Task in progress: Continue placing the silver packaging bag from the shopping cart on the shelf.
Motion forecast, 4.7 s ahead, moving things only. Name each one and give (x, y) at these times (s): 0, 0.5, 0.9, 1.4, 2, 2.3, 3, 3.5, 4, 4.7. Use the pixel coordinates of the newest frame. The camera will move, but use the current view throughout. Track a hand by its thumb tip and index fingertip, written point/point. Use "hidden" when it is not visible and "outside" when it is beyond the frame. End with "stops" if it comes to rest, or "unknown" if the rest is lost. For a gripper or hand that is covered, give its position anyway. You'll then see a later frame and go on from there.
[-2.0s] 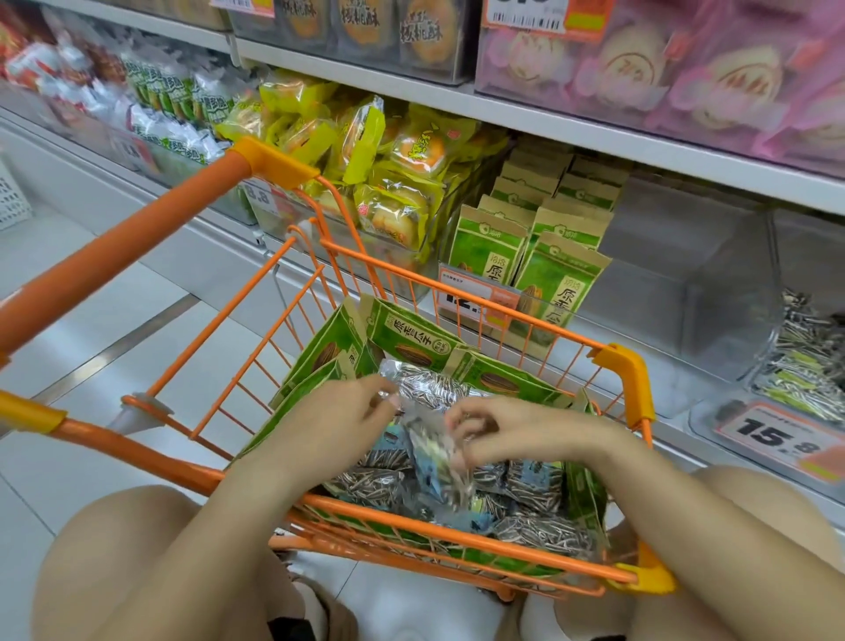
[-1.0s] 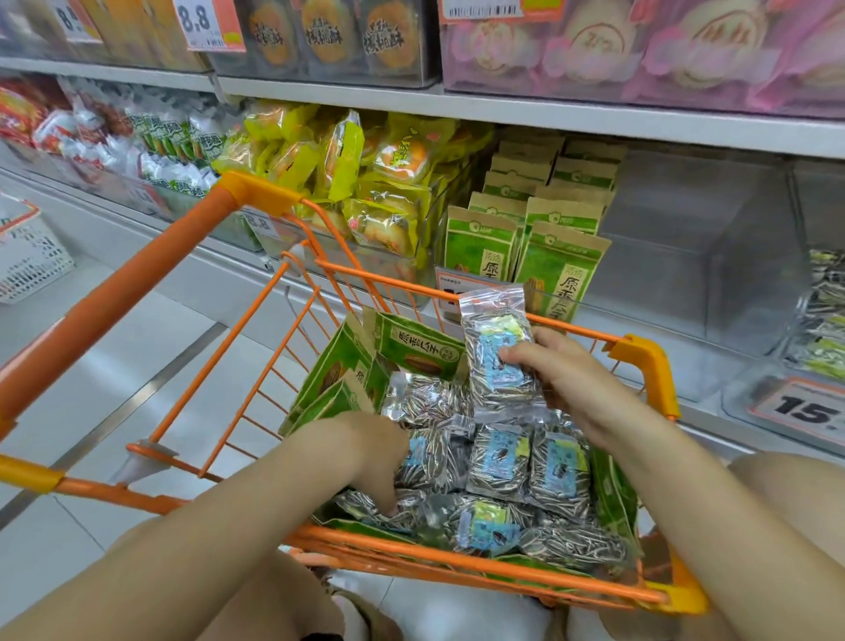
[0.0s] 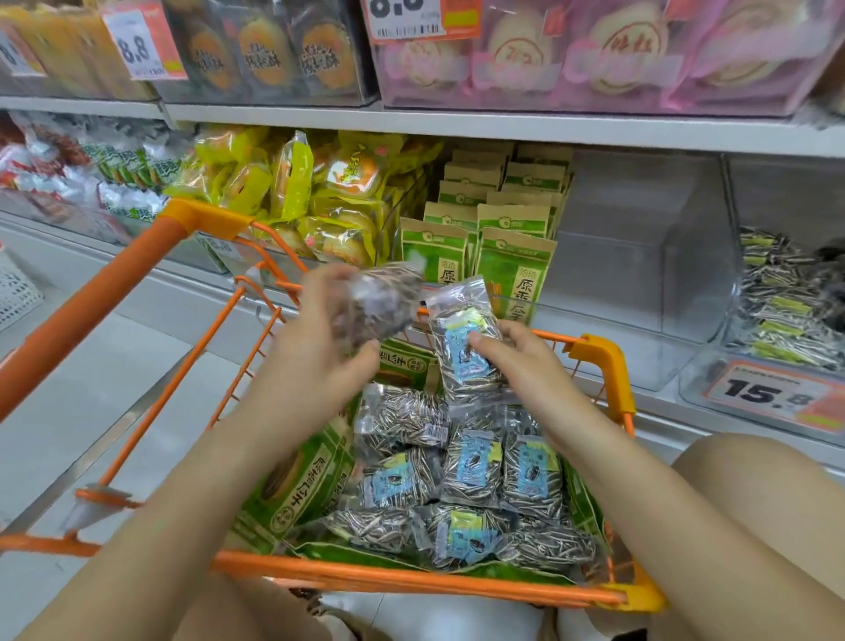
silver sunflower seed bag with blue label: (467, 344) (481, 311) (469, 311) (691, 297) outside outside outside outside outside outside
silver sunflower seed bag with blue label: (376, 304) (461, 319) (459, 317) (685, 303) outside outside outside outside outside outside
left hand: (384, 336)/(366, 272) (445, 351)/(452, 304) (459, 285)/(437, 280) (664, 256)/(645, 263) (747, 302)/(700, 264) (744, 315)/(695, 286) (738, 321)/(698, 295) (731, 325)/(699, 295) (722, 326)/(696, 296) (553, 333)/(549, 308)
right hand: (470, 326)/(478, 312) (471, 313)/(476, 295) (459, 319)/(476, 283) (699, 308)/(674, 291) outside outside outside outside outside (721, 324)/(694, 316)

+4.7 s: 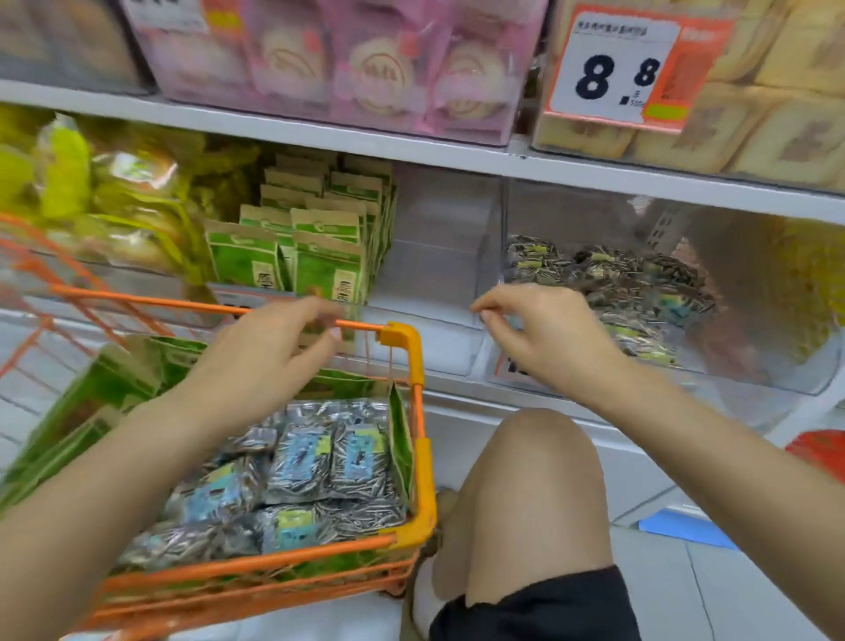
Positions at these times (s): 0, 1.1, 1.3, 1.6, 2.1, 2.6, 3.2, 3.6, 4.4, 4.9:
silver sunflower seed bag with blue label: (676, 293) (676, 293) (676, 293) (676, 293) (676, 293) (676, 293) (676, 293) (676, 293) (688, 272) (667, 275)
silver sunflower seed bag with blue label: (683, 307) (683, 307) (683, 307) (683, 307) (683, 307) (683, 307) (683, 307) (683, 307) (683, 278) (666, 283)
silver sunflower seed bag with blue label: hidden (163, 384) (169, 384) (276, 339) (320, 321) (315, 309) (354, 278) (571, 283) (569, 286) (565, 291)
silver sunflower seed bag with blue label: (301, 456) (301, 456) (301, 456) (301, 456) (310, 461) (258, 321) (354, 291) (559, 288) (537, 290) (542, 297)
left hand: (345, 327)/(348, 305) (110, 368)/(97, 334) (157, 369)/(166, 372) (237, 388)/(239, 387) (316, 451)/(289, 447) (254, 325)/(269, 327) (358, 278)/(389, 283) (574, 274)/(597, 294) (531, 265)/(524, 263) (550, 276)/(524, 285)
right hand: (484, 312)/(469, 307) (200, 362)/(192, 390) (211, 359)/(190, 376) (262, 330)/(303, 316) (328, 304)/(341, 298) (327, 297)/(343, 284) (358, 274)/(359, 273) (619, 256)/(582, 278) (693, 274)/(724, 252) (683, 291)/(679, 268)

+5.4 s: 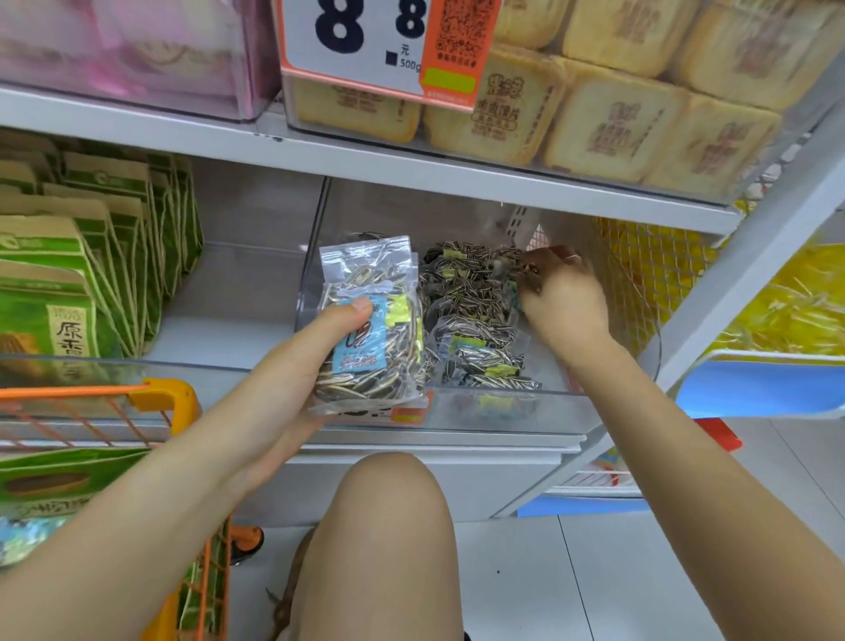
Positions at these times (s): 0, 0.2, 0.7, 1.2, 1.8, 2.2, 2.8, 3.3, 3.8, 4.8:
silver sunflower seed bag with blue label: (515, 280) (533, 302) hidden hidden hidden hidden hidden hidden hidden hidden
silver sunflower seed bag with blue label: (375, 328) (414, 331) (547, 286) (532, 305) (528, 305) (525, 310) (531, 313) (500, 303) hidden hidden
silver sunflower seed bag with blue label: (367, 330) (411, 336) (549, 291) (535, 316) (531, 321) (528, 323) (534, 326) (505, 318) hidden hidden
left hand: (403, 268)/(371, 345) (427, 322)/(441, 331) (362, 301)/(310, 242) (358, 324)/(319, 255) (356, 332)/(326, 267) (352, 337)/(330, 269) (347, 337)/(331, 277) (284, 366)/(283, 298) outside outside
right hand: (522, 272)/(524, 256) (465, 305)/(416, 327) (527, 312)/(574, 288) (528, 332)/(551, 305) (528, 345)/(532, 269) (540, 328)/(530, 273) (571, 324)/(559, 313) (524, 296)/(524, 294) outside outside

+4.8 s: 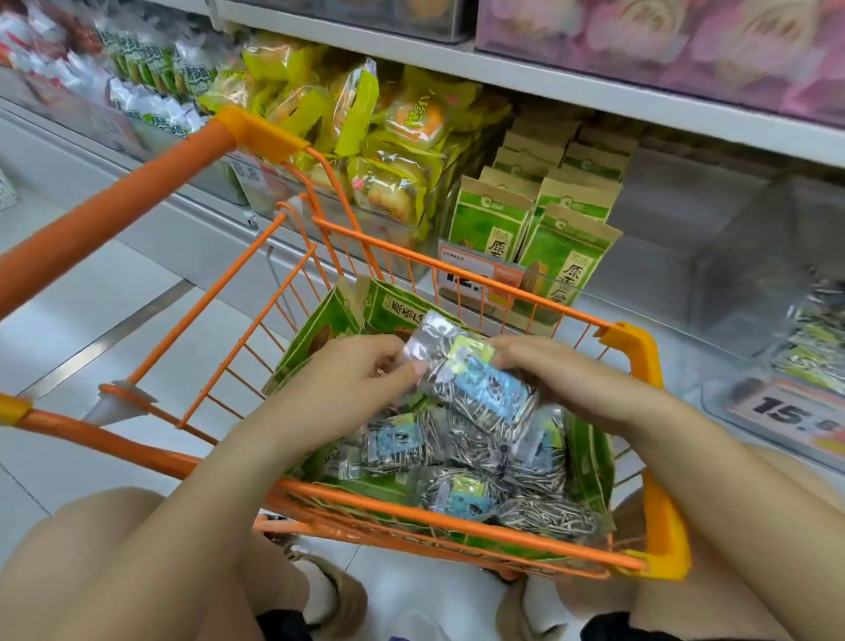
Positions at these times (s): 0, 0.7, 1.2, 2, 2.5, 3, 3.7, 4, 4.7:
silver sunflower seed bag with blue label: (471, 378) (552, 315) (534, 317) (562, 311) outside outside outside outside outside
silver sunflower seed bag with blue label: (547, 517) (530, 492) (478, 352) (538, 320) outside outside outside outside outside
left hand: (429, 360)/(415, 383) (508, 448)/(489, 459) (469, 270)/(468, 287) (574, 279)/(523, 230) outside (797, 344)/(758, 284) stops
right hand: (482, 360)/(488, 382) (567, 304)/(548, 293) (538, 311)/(535, 290) (549, 349)/(534, 294) outside outside outside outside outside

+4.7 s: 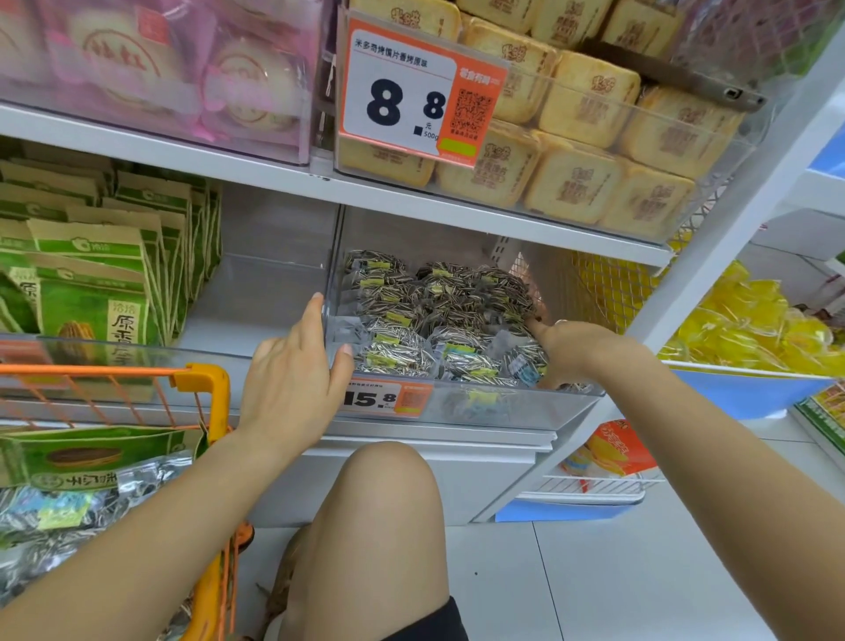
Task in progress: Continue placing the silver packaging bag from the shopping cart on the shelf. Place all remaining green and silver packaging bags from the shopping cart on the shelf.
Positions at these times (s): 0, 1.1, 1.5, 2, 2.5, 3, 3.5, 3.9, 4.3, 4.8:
left hand: (345, 343)/(312, 293) (343, 346)/(312, 294) (344, 345)/(313, 294) (345, 347)/(315, 294) (22, 476)/(54, 415) outside outside outside outside outside
right hand: (541, 380)/(524, 313) (529, 379)/(530, 351) (518, 377)/(534, 340) (549, 379)/(530, 333) (228, 411)/(215, 373) outside outside outside outside outside

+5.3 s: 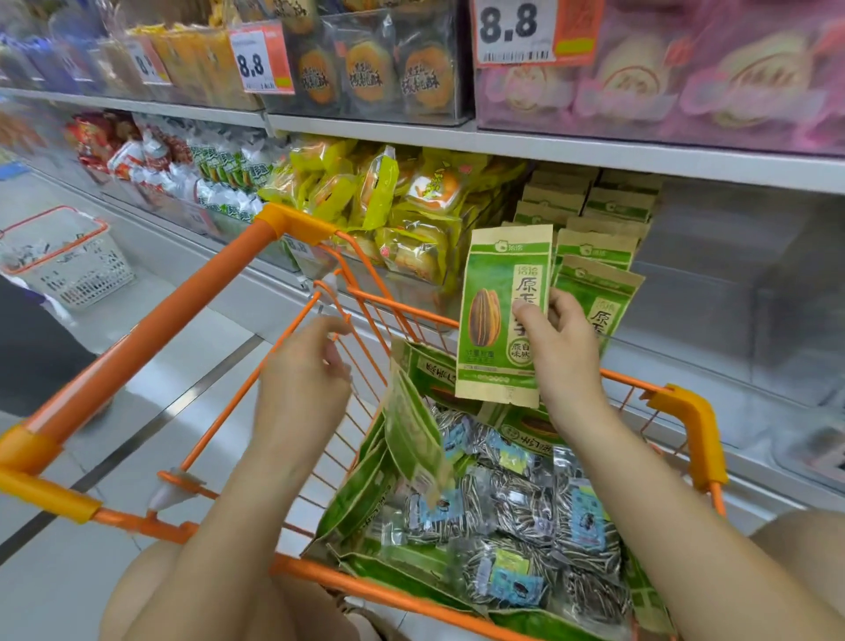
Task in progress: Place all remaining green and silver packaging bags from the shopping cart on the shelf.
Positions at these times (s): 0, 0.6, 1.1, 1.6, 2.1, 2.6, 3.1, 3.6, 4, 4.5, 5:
green sunflower seed bag: (504, 315) (537, 306) (529, 322) (523, 320) (653, 307) (706, 274) (682, 236) (695, 227) (686, 226) stops
green sunflower seed bag: (416, 434) (447, 461) (422, 324) (491, 343) (641, 326) (701, 281) (683, 241) (694, 230) (680, 230) (668, 280) (652, 322)
left hand: (331, 361)/(349, 325) (445, 471)/(497, 433) (413, 338)/(424, 301) (430, 317)/(437, 261) (550, 277)/(524, 250) (558, 327)/(524, 279) (553, 327)/(524, 283) (552, 326)/(525, 280) (551, 326)/(526, 281) (556, 322)/(529, 271) (458, 428)/(450, 406)
right hand: (512, 294)/(515, 284) (535, 283)/(534, 278) (525, 299)/(515, 297) (497, 312)/(490, 321) (625, 318)/(609, 314) (680, 269)/(701, 272) (679, 254)/(704, 228) (679, 260)/(717, 238) (680, 260)/(710, 246) (702, 240)/(691, 239) (563, 459)/(512, 444)

